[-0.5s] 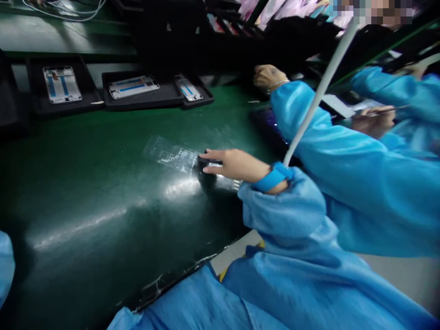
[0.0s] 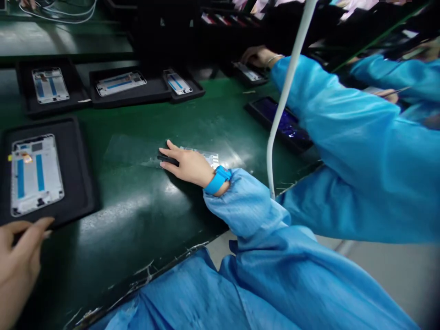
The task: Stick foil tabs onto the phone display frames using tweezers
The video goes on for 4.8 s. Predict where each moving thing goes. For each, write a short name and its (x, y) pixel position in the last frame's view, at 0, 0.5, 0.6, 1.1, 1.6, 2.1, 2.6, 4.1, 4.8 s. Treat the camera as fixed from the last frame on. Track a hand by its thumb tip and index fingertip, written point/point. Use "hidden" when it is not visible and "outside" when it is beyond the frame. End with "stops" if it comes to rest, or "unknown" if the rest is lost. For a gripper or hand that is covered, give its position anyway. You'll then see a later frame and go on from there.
black tweezers: (168, 159) (188, 132) (200, 152) (219, 157) (206, 163) (213, 157) (159, 160) (103, 161) (103, 161)
clear backing sheet with foil tabs: (162, 158) (179, 156) (179, 156) (173, 158) (170, 158) (172, 158) (155, 142) stops
black tray with phone display frame: hidden (81, 213) (112, 218) stops
small foil tab: hidden hidden hidden hidden hidden (186, 175) (129, 190) (84, 187) (83, 187)
right hand: (164, 163)/(162, 149) (185, 136)/(175, 126) (193, 159)/(183, 147) (207, 148)/(199, 163) (190, 165)/(192, 164) (197, 156)/(196, 154) (130, 173)/(136, 162) (78, 174)/(89, 172) (77, 174)/(90, 172)

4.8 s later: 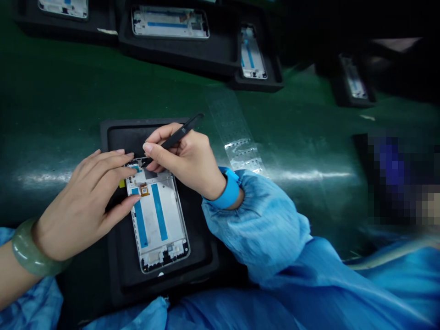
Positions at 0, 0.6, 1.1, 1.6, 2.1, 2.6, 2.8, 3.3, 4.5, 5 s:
black tweezers: (173, 139) (173, 141) (181, 132) (173, 146) (170, 145) (172, 153) (169, 154) (172, 149) (171, 162) (179, 144)
left hand: (136, 199)/(137, 173) (132, 194)/(142, 169) (135, 193)/(142, 167) (135, 194)/(141, 169) (135, 194)/(142, 169) stops
right hand: (141, 146)/(148, 144) (141, 150)/(148, 146) (145, 141)/(151, 133) (146, 149)/(146, 149) (141, 150)/(141, 151) (143, 153)/(141, 155) (139, 156)/(137, 155) (142, 152)/(144, 153) (137, 166)/(138, 161) (146, 150)/(147, 148)

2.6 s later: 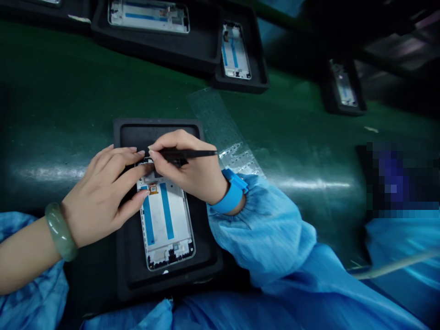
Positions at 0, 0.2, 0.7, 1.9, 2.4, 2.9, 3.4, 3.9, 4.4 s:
black tweezers: (183, 154) (180, 155) (184, 150) (182, 163) (191, 145) (183, 155) (165, 137) (188, 143) (191, 136)
right hand: (154, 152)/(152, 154) (151, 155)/(149, 154) (154, 151)/(155, 152) (148, 164)/(150, 159) (158, 149)/(158, 147) (153, 156)/(150, 153) (148, 143)/(141, 140) (158, 146)/(156, 145) (158, 144)/(158, 140)

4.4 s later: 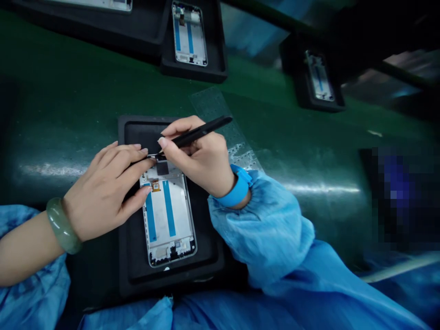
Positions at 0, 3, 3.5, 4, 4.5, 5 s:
black tweezers: (195, 134) (366, 52) (284, 116) (273, 166) (262, 166) (262, 163)
clear backing sheet with foil tabs: (225, 132) (225, 132) (225, 132) (225, 132) (250, 150) (237, 144)
black tray with phone display frame: (168, 210) (260, 46) (243, 10) stops
black tray with phone display frame: hidden hidden hidden (131, 172) (170, 209) (170, 209)
right hand: (162, 141)/(162, 137) (336, 53)/(329, 77) (270, 114)/(258, 117) (260, 155)/(250, 161) (248, 157)/(243, 162) (247, 154)/(244, 161)

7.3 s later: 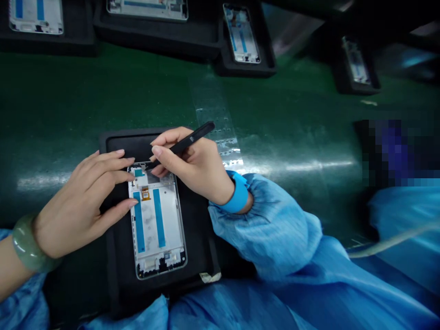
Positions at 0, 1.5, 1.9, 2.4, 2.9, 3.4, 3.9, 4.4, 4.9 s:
black tweezers: (181, 145) (186, 150) (184, 151) (184, 150) (182, 151) (179, 152) (169, 162) (184, 149) (181, 154)
left hand: (133, 203)/(136, 178) (134, 196)/(145, 168) unknown
right hand: (154, 148)/(154, 148) (154, 153)/(153, 149) (154, 153)/(151, 151) (155, 152)/(153, 149) (153, 153)/(152, 149) (153, 154)/(148, 153) (149, 158)/(141, 158) (154, 153)/(153, 147) (151, 156)/(149, 152)

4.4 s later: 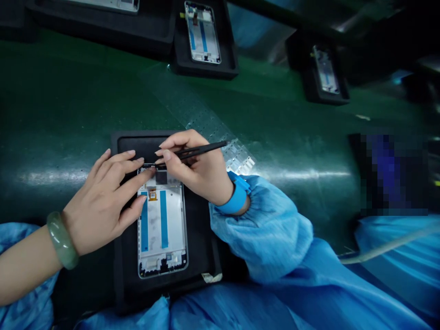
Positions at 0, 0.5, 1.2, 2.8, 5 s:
black tweezers: (192, 152) (189, 157) (184, 150) (183, 139) (361, 196)
clear backing sheet with foil tabs: (203, 125) (203, 125) (203, 125) (203, 125) (361, 174)
black tray with phone display frame: (162, 221) (162, 221) (162, 221) (159, 217) (354, 85)
right hand: (163, 154)/(162, 149) (160, 157)/(158, 153) (161, 150)/(156, 145) (193, 138)/(182, 132) (360, 197)/(358, 185)

